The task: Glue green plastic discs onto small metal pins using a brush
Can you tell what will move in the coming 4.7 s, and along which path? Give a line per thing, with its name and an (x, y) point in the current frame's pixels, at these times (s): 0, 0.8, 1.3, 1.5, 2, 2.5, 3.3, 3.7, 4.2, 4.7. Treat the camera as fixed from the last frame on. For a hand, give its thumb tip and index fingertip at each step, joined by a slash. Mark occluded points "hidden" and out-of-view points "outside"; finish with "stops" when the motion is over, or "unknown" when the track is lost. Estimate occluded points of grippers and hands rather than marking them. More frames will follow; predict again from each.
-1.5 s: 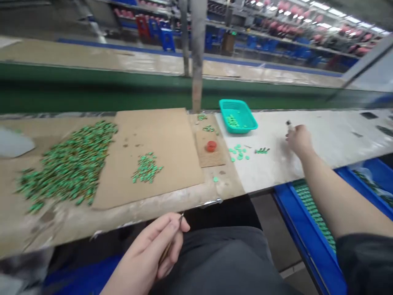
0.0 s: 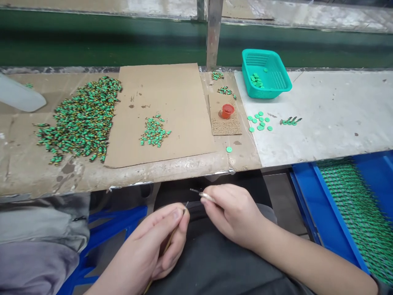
thin wooden glue brush: (168, 244) (185, 208) (186, 209) (187, 209) (189, 212) (188, 213) (172, 247) (189, 212) stops
small knife with pale handle: (207, 197) (208, 199) (211, 197) (207, 204) (212, 198) (208, 200) (215, 202) (211, 204) (218, 201) (213, 206)
left hand: (184, 206)/(184, 234) (189, 208)/(183, 228) (191, 208)/(182, 230) (191, 208)/(187, 229) (192, 212)/(187, 233) (191, 211)/(190, 234) (187, 212)/(187, 238) (195, 212)/(183, 235) (197, 214)/(183, 233) (201, 212)/(184, 231)
right hand: (202, 202)/(203, 209) (202, 203)/(205, 214) (202, 204)/(206, 213) (200, 208)/(204, 219) (206, 200)/(205, 206) (204, 203)/(204, 208) (205, 206)/(205, 213) (206, 207)/(206, 214) (208, 206)/(208, 214) (205, 209)/(207, 218)

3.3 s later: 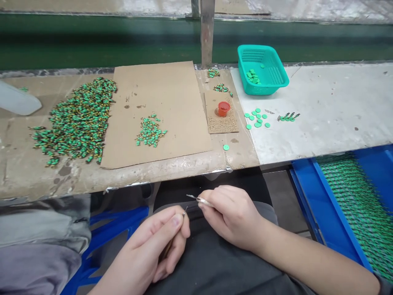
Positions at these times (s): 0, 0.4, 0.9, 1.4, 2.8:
thin wooden glue brush: (168, 247) (185, 212) (185, 214) stops
left hand: (182, 212)/(184, 238) (190, 212)/(179, 235) (193, 214)/(180, 233) (196, 211)/(181, 231) (191, 213)/(177, 232)

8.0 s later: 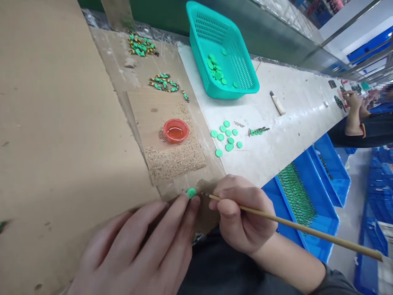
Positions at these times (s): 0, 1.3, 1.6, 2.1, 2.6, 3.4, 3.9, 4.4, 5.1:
thin wooden glue brush: (292, 225) (301, 163) (221, 89) (210, 94) (214, 93) (270, 219) (268, 218) (273, 195) (278, 191)
green plastic disc: (191, 193) (191, 194) (191, 193) hidden hidden (192, 192) (192, 193) (192, 192) (190, 202)
left hand: (181, 242)/(198, 211) (185, 237)/(198, 206) (185, 229)/(195, 204) unknown
right hand: (215, 208)/(215, 210) (224, 163)/(223, 172) (170, 98)/(194, 132) (164, 107)/(186, 138) (168, 105)/(187, 135) (203, 209)/(208, 219) (202, 205)/(206, 217) (219, 195)/(221, 204) (253, 195)/(241, 197)

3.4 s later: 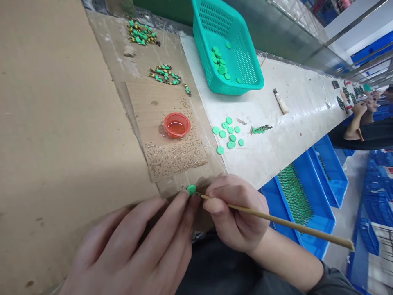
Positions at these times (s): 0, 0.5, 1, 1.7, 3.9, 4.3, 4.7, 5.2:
thin wooden glue brush: (275, 219) (272, 218) (279, 195) (282, 191) outside (269, 279) (284, 178) (272, 175)
green plastic disc: (192, 189) (191, 190) (191, 189) (190, 199) stops
small green and gold pin figure: hidden hidden hidden hidden hidden (164, 266) (192, 203) (195, 200)
left hand: (177, 243)/(194, 217) (177, 244)/(196, 218) (180, 241)/(197, 209) (182, 241)/(189, 219) unknown
right hand: (204, 207)/(209, 218) (203, 202)/(207, 216) (221, 193)/(223, 203) (257, 194)/(243, 195) unknown

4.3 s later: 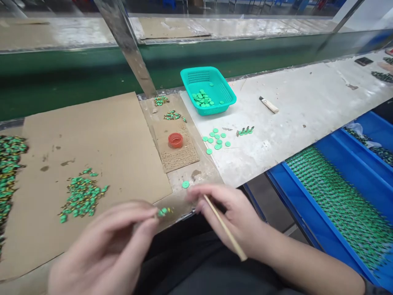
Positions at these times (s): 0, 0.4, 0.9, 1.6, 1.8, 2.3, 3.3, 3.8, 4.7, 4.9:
thin wooden glue brush: (223, 225) (221, 154) (221, 155) (230, 161) (215, 162) (198, 167) (196, 156) (196, 151) (233, 161) (234, 173)
green plastic disc: (185, 184) (185, 184) (185, 184) (188, 183) (187, 183) (187, 183) (188, 183) (188, 183) (188, 187) (184, 208)
small green and gold pin figure: (164, 212) (182, 182) (185, 181) (187, 183) (186, 184) (187, 184) (187, 184) (186, 184) (185, 186) (177, 202)
left hand: (148, 209)/(145, 207) (177, 183)/(178, 186) (181, 182)/(181, 183) (184, 186)/(183, 186) (181, 188)/(183, 185) (181, 186)/(184, 183) (183, 186)/(185, 183) (182, 187)/(182, 182) (182, 186)/(183, 186) (175, 193)/(171, 196)
right hand: (199, 204)/(186, 196) (217, 161)/(217, 150) (218, 160)/(216, 151) (216, 171)/(216, 176) (203, 173)/(207, 183) (187, 183)/(193, 191) unknown

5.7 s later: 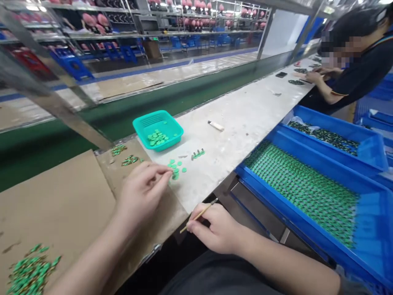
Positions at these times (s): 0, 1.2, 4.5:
thin wooden glue brush: (199, 215) (220, 207) (137, 228)
green plastic disc: (184, 170) (184, 170) (165, 226)
left hand: (168, 174)/(169, 178) (172, 190)/(161, 202) (158, 279)/(158, 257)
right hand: (185, 226)/(185, 232) (214, 217)/(205, 216) (131, 225)/(129, 233)

